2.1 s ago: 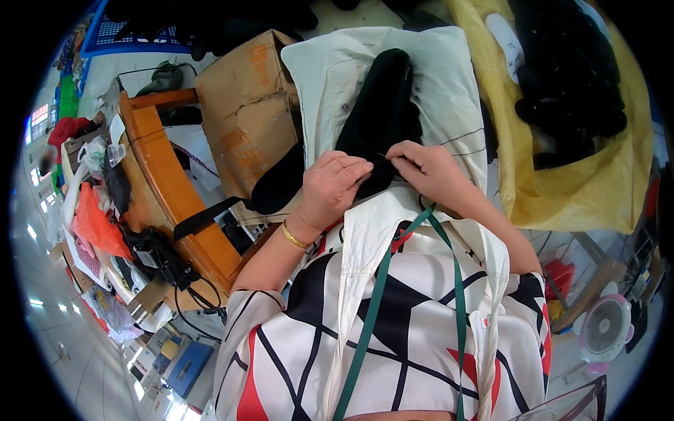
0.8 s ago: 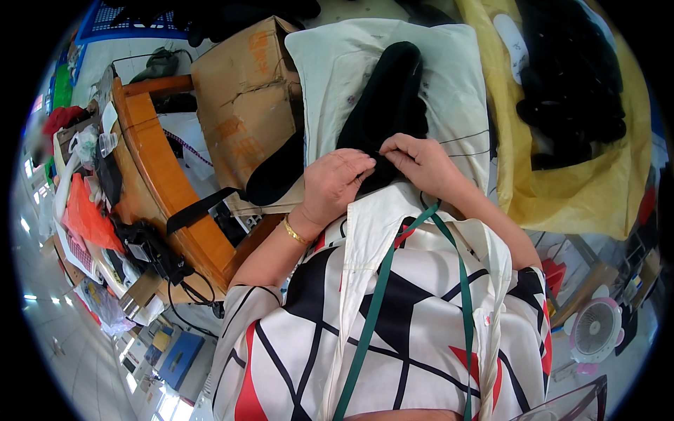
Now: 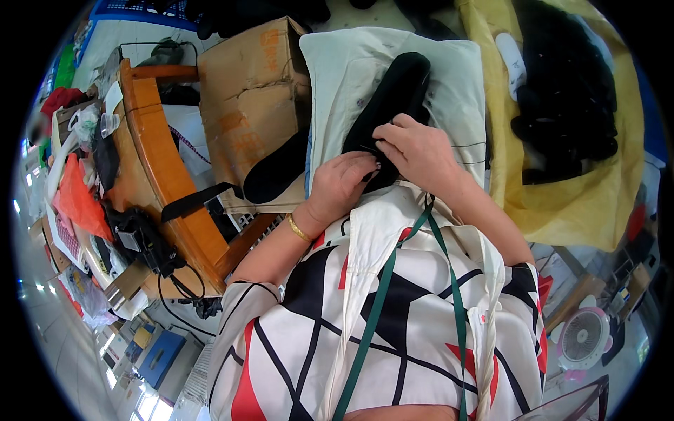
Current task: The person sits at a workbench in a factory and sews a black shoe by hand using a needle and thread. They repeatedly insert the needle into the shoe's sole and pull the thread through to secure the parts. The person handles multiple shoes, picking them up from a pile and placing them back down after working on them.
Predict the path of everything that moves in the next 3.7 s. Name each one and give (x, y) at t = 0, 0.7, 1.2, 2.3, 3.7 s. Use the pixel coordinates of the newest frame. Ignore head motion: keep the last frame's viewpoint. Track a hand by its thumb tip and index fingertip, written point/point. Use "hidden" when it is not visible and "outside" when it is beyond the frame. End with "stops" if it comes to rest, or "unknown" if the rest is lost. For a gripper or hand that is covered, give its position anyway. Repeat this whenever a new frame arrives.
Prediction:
sewing needle with black thread: (371, 147) (544, 78) (459, 97) (385, 163) (373, 150)
right hand: (383, 143)/(387, 140) (580, 79)/(577, 90) (463, 107)/(455, 98) (397, 172)/(393, 166) (387, 152)/(387, 149)

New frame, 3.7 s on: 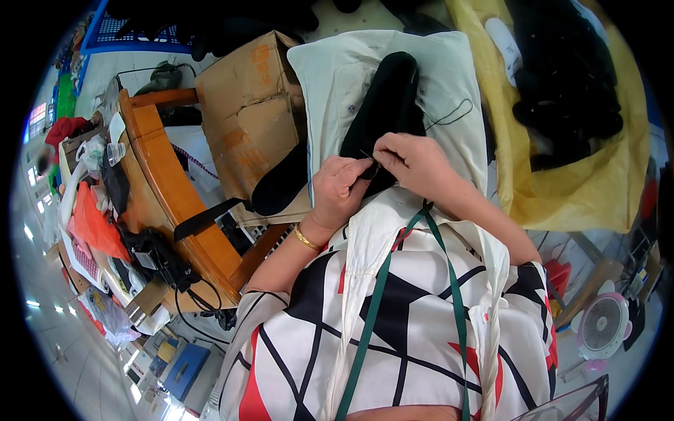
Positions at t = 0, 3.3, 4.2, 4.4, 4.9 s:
black cloth shoe: (384, 114) (350, 92) (347, 125) stops
sewing needle with black thread: (368, 155) hidden (399, 59) (329, 71) (340, 78)
left hand: (366, 175)/(370, 164) (300, 122)/(281, 108) (331, 106)/(318, 99) (333, 110)/(320, 102) (337, 116)/(324, 112)

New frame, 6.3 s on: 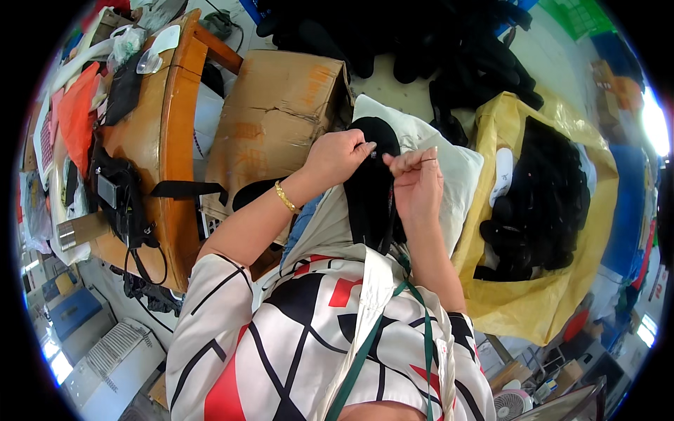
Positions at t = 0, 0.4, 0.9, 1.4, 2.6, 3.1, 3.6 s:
sewing needle with black thread: (391, 161) (397, 203) (401, 196) (407, 194) (381, 167) (374, 168) (372, 166)
right hand: (434, 150)/(417, 165) (439, 194)/(427, 217) (433, 192)/(425, 214) (436, 196)/(421, 203) (384, 182)/(384, 179) (380, 183)/(378, 178) (378, 178)/(380, 174)

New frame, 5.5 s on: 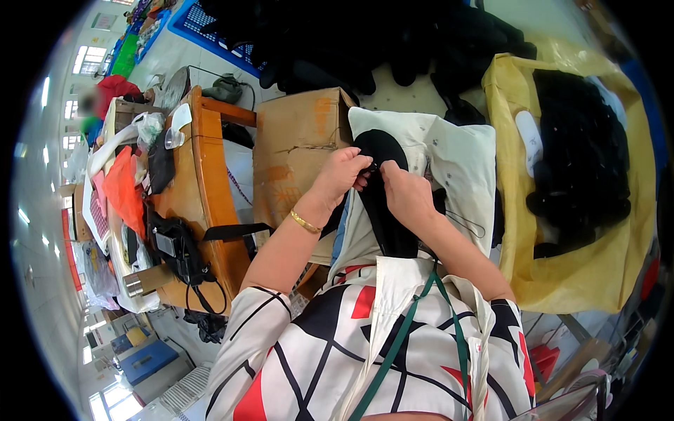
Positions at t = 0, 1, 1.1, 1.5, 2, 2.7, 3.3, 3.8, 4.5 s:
sewing needle with black thread: (378, 167) (378, 170) (378, 170) (375, 162) (368, 163) (500, 164) (567, 225) (426, 169) (389, 154)
left hand: (369, 158)/(367, 165) (371, 158)/(368, 163) (372, 159)/(369, 163) (372, 161)/(372, 167) (383, 162)/(379, 171) (389, 162)/(378, 161) (391, 157)/(379, 155) (372, 160)/(367, 181) (367, 153)/(362, 162)
right hand: (386, 178)/(390, 175) (389, 176)/(388, 171) (388, 176)/(389, 171) (385, 165)/(389, 160) (382, 158)/(385, 156) (522, 149)/(521, 155) (577, 218)/(578, 217) (438, 180)/(437, 168) (433, 124)/(423, 138)

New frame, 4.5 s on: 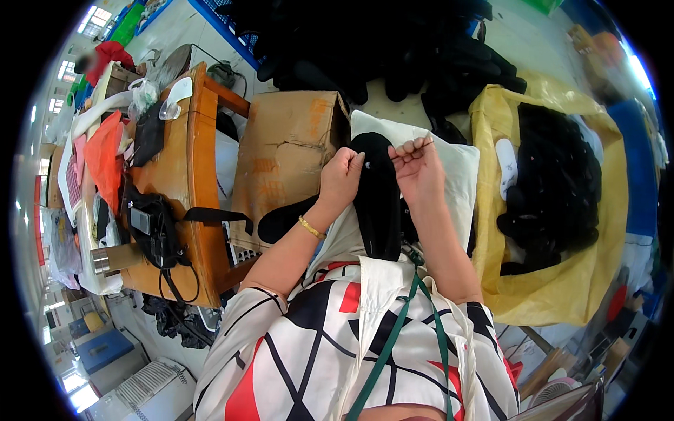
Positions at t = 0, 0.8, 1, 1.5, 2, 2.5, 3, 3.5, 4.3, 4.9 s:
black cloth shoe: (377, 198) (377, 202) (375, 199) (334, 189) (346, 197) stops
sewing needle with black thread: (391, 156) (401, 194) (395, 194) (368, 178) (405, 133) hidden hidden hidden hidden hidden
left hand: (362, 155)/(356, 163) (367, 158)/(359, 162) (366, 161)/(361, 166) (343, 135)/(338, 137) (385, 145)/(381, 117) (432, 164)/(432, 126) (429, 151)/(424, 109) (419, 162)/(427, 133) (398, 167)/(403, 165) (373, 186)/(370, 176)
right hand: (429, 137)/(420, 148) (438, 173)/(436, 187) (431, 173)/(428, 184) (401, 175)/(393, 180) (567, 106)/(569, 73) unknown

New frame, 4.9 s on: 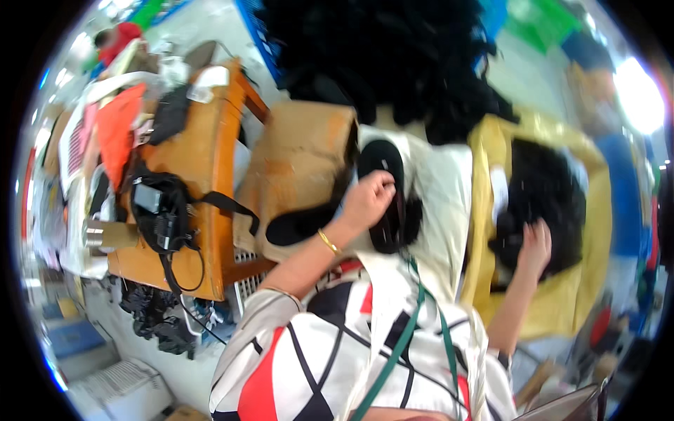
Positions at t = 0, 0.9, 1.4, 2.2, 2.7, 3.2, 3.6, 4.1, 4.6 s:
black cloth shoe: (383, 189) (391, 191) (383, 201) (387, 230) (387, 238) (388, 237) stops
sewing needle with black thread: hidden (428, 151) (397, 149) (427, 216) (422, 227) (422, 226) (421, 227) (422, 227) (434, 215)
left hand: (393, 191)/(391, 183) (380, 178)/(381, 154) (384, 177)/(380, 163) (406, 200)/(408, 191) (403, 215)/(410, 203) (403, 212)/(409, 201) (407, 210)/(411, 201) stops
right hand: (539, 230)/(539, 221) (423, 158)/(427, 161) (406, 155)/(402, 166) (447, 195)/(443, 208) (439, 209)/(435, 217) (438, 208)/(434, 218) (436, 209)/(432, 219) (440, 211)/(437, 221) (439, 217)/(433, 228)

